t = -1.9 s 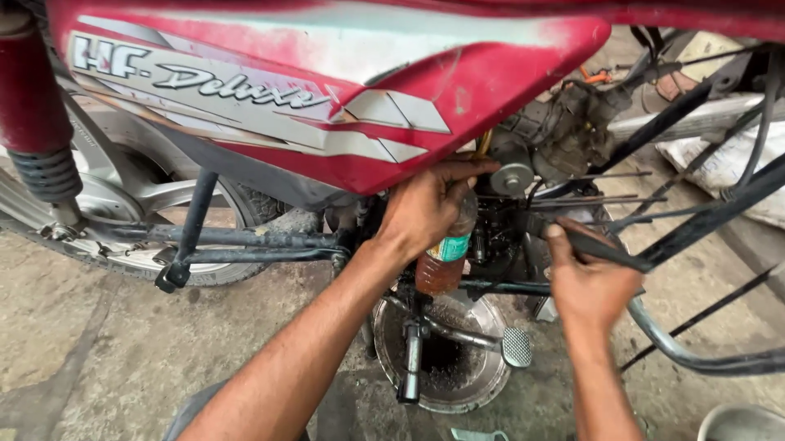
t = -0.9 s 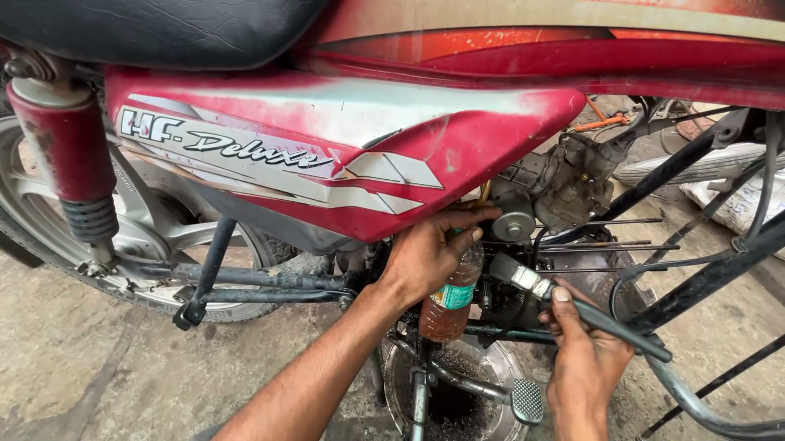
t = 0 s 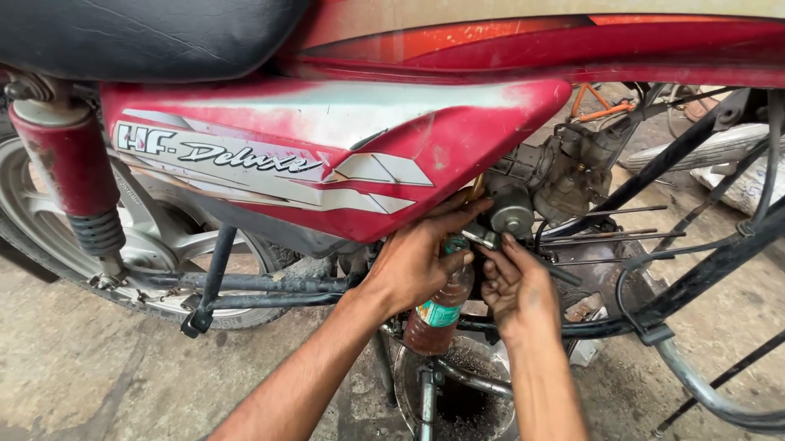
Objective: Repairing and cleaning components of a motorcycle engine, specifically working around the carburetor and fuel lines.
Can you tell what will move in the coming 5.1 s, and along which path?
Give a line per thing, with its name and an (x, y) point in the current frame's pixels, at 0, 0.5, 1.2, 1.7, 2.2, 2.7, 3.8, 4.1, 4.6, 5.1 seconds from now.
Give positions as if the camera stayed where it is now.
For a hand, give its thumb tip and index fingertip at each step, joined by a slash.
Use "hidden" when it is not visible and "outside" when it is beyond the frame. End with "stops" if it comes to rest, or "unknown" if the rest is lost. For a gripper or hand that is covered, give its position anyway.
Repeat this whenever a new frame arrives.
plastic bottle with teal label: (440, 303) (450, 306) (455, 273) (460, 271) (454, 271) (444, 273) (447, 276) (451, 273) (456, 270) (455, 278)
black-handled cleaning brush: (518, 252) (547, 254) (559, 290) (549, 281) (561, 278) (576, 289) (550, 271) (514, 302) (520, 294) (548, 280)
left hand: (471, 261)/(490, 197) (473, 258)/(490, 197) (468, 221)/(486, 198) (468, 219)/(488, 198) (462, 221)/(480, 202) (452, 223)/(473, 198) (459, 216)/(478, 194) (461, 217)/(481, 194) (466, 219)/(482, 195) (468, 224)/(481, 201)
right hand: (511, 241)/(503, 238) (535, 248)/(532, 250) (535, 282)/(542, 270) (530, 270)/(543, 261) (537, 273)/(546, 263) (560, 271)/(572, 274) (528, 260)/(536, 253) (493, 305)/(502, 300) (502, 289)/(513, 280) (523, 273)/(531, 263)

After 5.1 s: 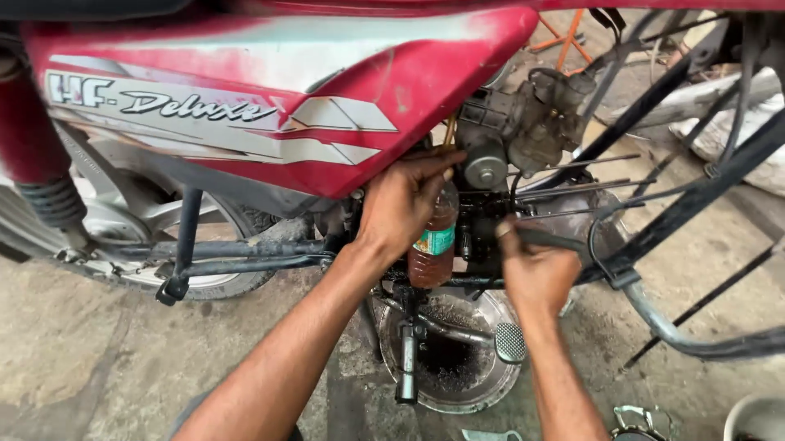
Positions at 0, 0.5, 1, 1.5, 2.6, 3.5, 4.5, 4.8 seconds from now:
plastic bottle with teal label: (435, 234) (437, 231) (424, 232) (423, 228) (427, 225) (420, 227) (428, 234) (429, 231)
black-handled cleaning brush: (530, 235) (538, 231) (523, 219) (500, 204) (506, 193) (511, 204) (525, 220) (516, 219)
left hand: (447, 178)/(460, 154) (448, 171)/(463, 149) (440, 171)/(456, 147) (427, 172)/(446, 145) stops
right hand: (505, 229)/(514, 219) (525, 222)/(537, 211) (513, 219)/(511, 204) (473, 210)/(472, 193) (477, 219)/(478, 203) (485, 226)/(484, 212) (497, 220)/(500, 200) (495, 219)/(497, 200)

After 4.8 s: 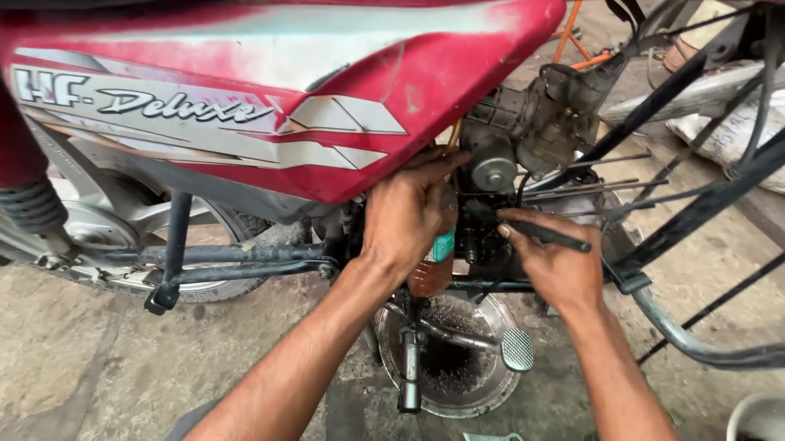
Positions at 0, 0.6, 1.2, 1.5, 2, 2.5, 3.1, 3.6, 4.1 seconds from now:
plastic bottle with teal label: (438, 241) (439, 244) (442, 250) (448, 256) (453, 249) (422, 257) (446, 248) (450, 246) (440, 220)
black-handled cleaning brush: (527, 228) (517, 230) (511, 238) (520, 230) (497, 236) (493, 325) (484, 226) (490, 225) (490, 211)
left hand: (436, 184)/(463, 151) (444, 183)/(468, 155) (461, 182)/(472, 150) (465, 188)/(477, 157) (462, 188)/(478, 156) (448, 183)/(462, 153) (467, 186)/(469, 156) (460, 185)/(471, 140) (447, 283)/(403, 203)
right hand: (505, 227)/(508, 208) (492, 223)/(497, 205) (479, 231)/(488, 213) (482, 226)/(488, 219) (471, 235)/(481, 228) (470, 327)/(468, 319) (428, 249)/(451, 229) (433, 246)/(455, 223) (423, 231)/(450, 206)

